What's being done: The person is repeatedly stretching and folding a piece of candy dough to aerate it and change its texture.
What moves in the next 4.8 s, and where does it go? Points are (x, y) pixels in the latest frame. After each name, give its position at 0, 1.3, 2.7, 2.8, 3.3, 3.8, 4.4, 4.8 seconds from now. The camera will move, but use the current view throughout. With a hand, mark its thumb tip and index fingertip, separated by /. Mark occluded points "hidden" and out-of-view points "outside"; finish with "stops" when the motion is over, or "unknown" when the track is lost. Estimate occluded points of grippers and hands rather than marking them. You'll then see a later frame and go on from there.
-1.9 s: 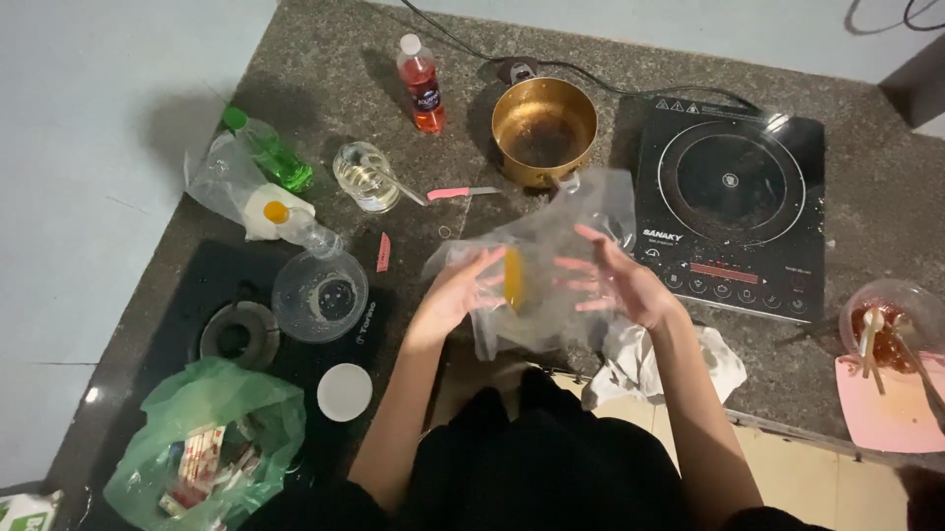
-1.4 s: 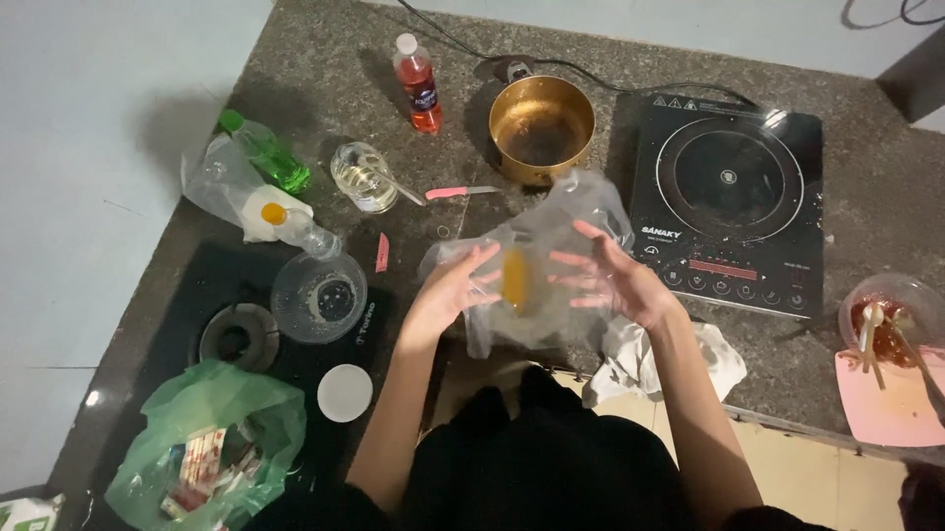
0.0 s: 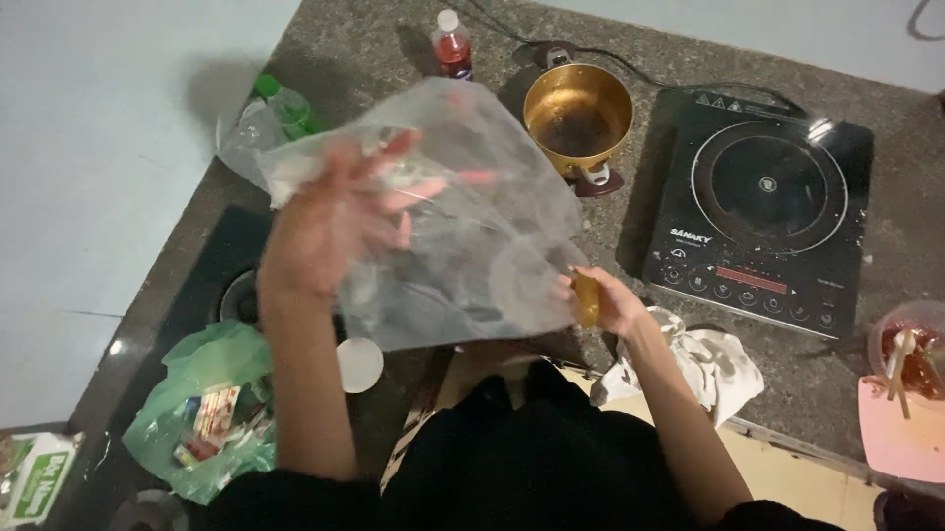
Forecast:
amber candy dough: (586, 298) (566, 271) (574, 224) (581, 222) (572, 226) (544, 244) (529, 231) (545, 238)
clear plastic bag: (436, 218) (419, 286) (468, 262) stops
left hand: (344, 166)/(354, 183) (428, 252)/(403, 218) (552, 243)/(549, 240) (558, 242)/(553, 242) (576, 213)/(572, 212) (534, 192)/(545, 212) (483, 151)/(504, 164) (548, 164)/(556, 166)
right hand: (578, 270)/(573, 273) (565, 250)/(556, 251) (573, 235)/(563, 216) (576, 232)/(570, 211) (556, 245)/(554, 221) (531, 257)/(531, 256) (538, 253)/(532, 277) (552, 243)/(518, 241)

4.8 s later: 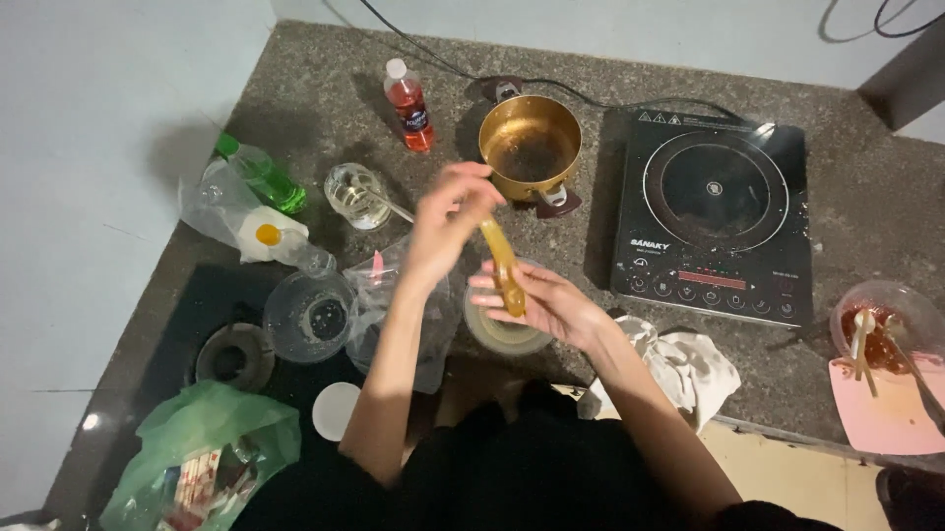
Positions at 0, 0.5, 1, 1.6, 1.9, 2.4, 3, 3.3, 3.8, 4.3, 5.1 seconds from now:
amber candy dough: (503, 265) (518, 238) (511, 257) (497, 249) (486, 229) (512, 256) (529, 258) (519, 269) (534, 236) (594, 232) (559, 275)
left hand: (495, 197)/(503, 198) (536, 292)/(544, 292) (487, 214)/(513, 199) (479, 184)/(495, 190) (454, 138)/(472, 150) (542, 203)/(551, 196) (478, 214)/(507, 237) (505, 197)/(523, 199) (505, 130)/(527, 131) (590, 297)/(627, 275) (579, 224)/(585, 224)
right hand: (511, 269)/(481, 270) (525, 238)/(503, 236) (508, 258)/(489, 246) (512, 260)/(488, 271) (517, 264)/(494, 282) (543, 227)/(495, 254) (535, 231)/(508, 256) (556, 241)/(495, 286) (552, 292)/(519, 272) (606, 235)/(562, 230) (573, 263)/(548, 281)

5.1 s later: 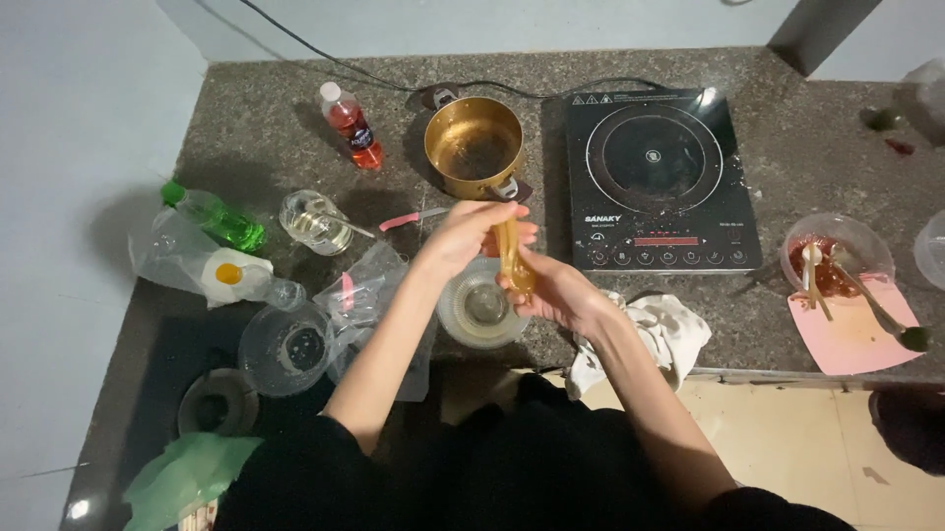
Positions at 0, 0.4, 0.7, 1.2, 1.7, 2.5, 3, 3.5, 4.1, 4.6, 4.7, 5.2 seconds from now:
amber candy dough: (511, 257) (506, 221) (494, 209) (541, 221) (521, 249) (528, 239) (545, 244) (554, 231) (398, 275) (368, 392) (354, 383) (361, 363)
left hand: (520, 204)/(528, 204) (496, 145)/(507, 143) (480, 92)/(494, 91) (564, 285)/(571, 253) (540, 210)/(545, 231) (531, 165)/(542, 153) (572, 210)/(601, 199) (510, 219)/(522, 181) (367, 232)/(367, 217) (333, 394)/(303, 360) (370, 361)/(360, 355) (320, 382)/(323, 366)
right hand: (520, 241)/(502, 264) (525, 247)/(502, 253) (523, 257)/(487, 257) (556, 203)/(519, 217) (507, 272)/(504, 276) (547, 264)/(524, 259) (556, 250)/(529, 249) (554, 237)/(532, 240) (420, 308)/(406, 298) (385, 365)/(370, 381) (391, 349)/(379, 361) (372, 350)/(365, 361)

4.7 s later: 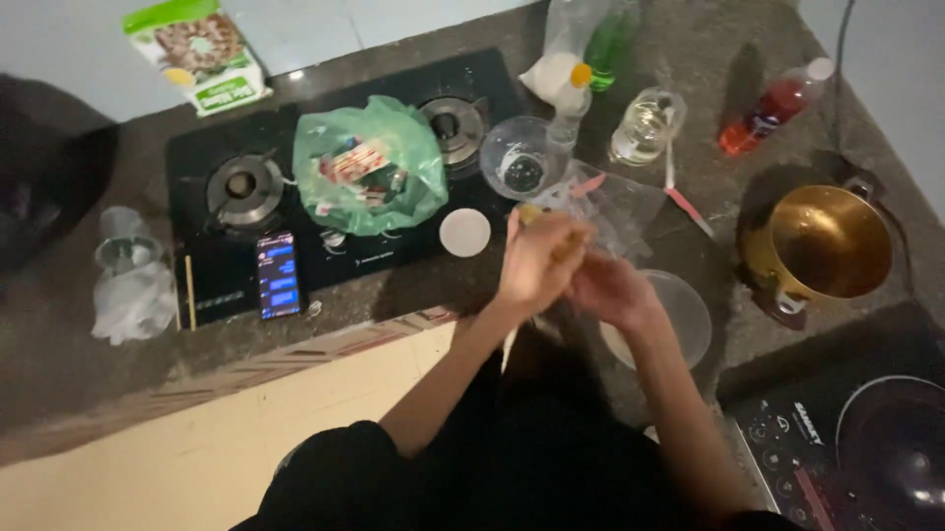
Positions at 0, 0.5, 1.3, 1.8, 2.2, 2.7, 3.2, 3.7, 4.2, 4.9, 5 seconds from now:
amber candy dough: (549, 236) (580, 236) (726, 200) (778, 363) (786, 436) outside outside outside outside outside outside
left hand: (585, 244)/(586, 232) (545, 207)/(544, 202) (807, 46)/(827, 62) (720, 376)/(777, 402) (802, 373)/(781, 405) outside outside outside outside outside outside
right hand: (585, 256)/(570, 250) (598, 241)/(581, 238) (711, 303)/(684, 264) (817, 376)/(778, 335) (784, 448)/(785, 410) outside outside outside outside outside outside

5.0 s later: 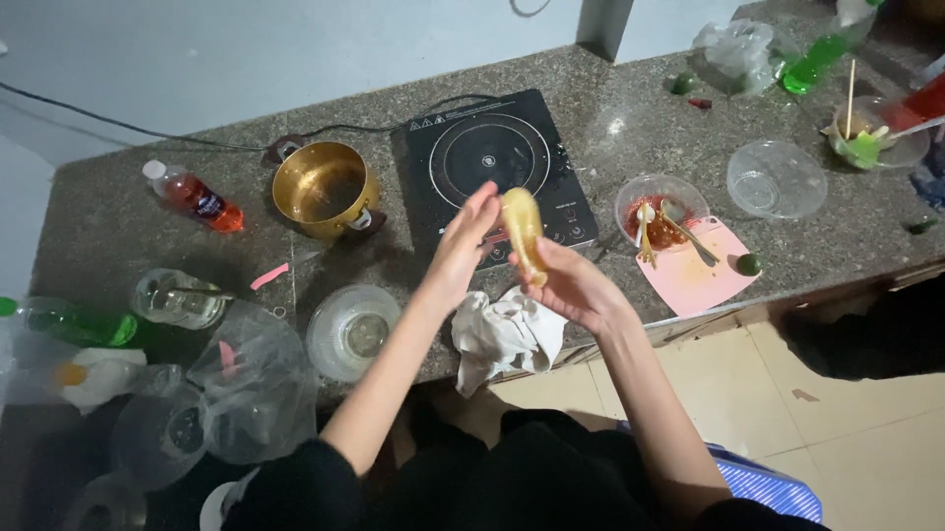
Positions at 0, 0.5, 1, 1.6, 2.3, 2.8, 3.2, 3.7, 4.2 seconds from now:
amber candy dough: (523, 233) (501, 237) (504, 239) (525, 243) (509, 230) (535, 248) (546, 252) (514, 259) (502, 238)
left hand: (496, 199)/(493, 182) (479, 187)/(484, 183) (518, 180)/(505, 164) (444, 190)/(469, 169) (480, 165)/(482, 162) (543, 198)/(540, 162) (539, 302)/(541, 211) (529, 221)/(525, 218) (487, 164)/(496, 163)
right hand: (541, 238)/(517, 244) (543, 235)/(514, 259) (530, 253)/(510, 259) (540, 247)/(524, 232) (539, 260)/(535, 242) (562, 242)/(531, 244) (564, 237)/(544, 221) (533, 260)/(538, 229) (520, 274)/(504, 283)

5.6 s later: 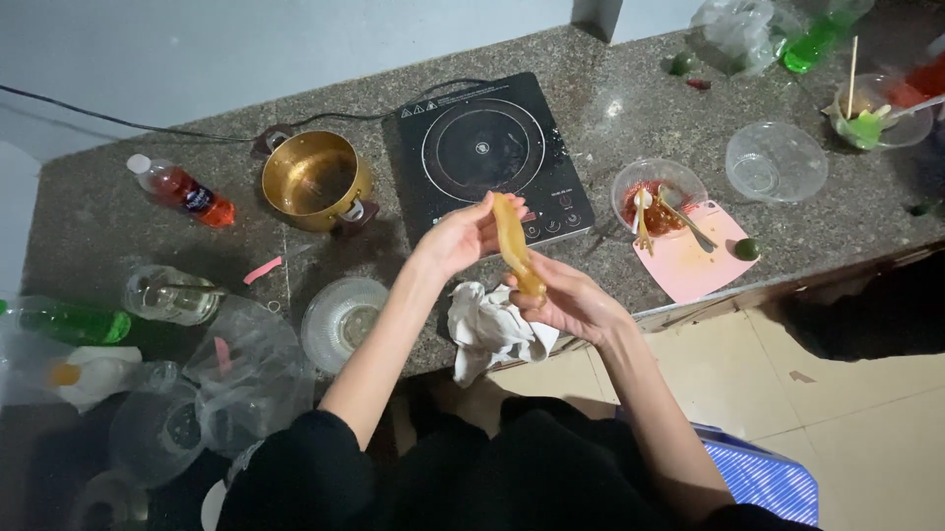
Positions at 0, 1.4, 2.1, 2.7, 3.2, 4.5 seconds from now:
amber candy dough: (512, 246) (535, 238) (518, 316) (520, 392) (552, 395) (516, 344)
left hand: (495, 193)/(514, 193) (519, 319)/(522, 197) (511, 259)/(520, 256) (534, 408)/(562, 324) (531, 423)/(531, 366) (534, 303)/(529, 299)
right hand: (533, 264)/(501, 249) (558, 229)/(528, 223) (536, 335)/(530, 311) (529, 398)/(505, 382) (534, 417)/(534, 384) (542, 351)/(516, 348)

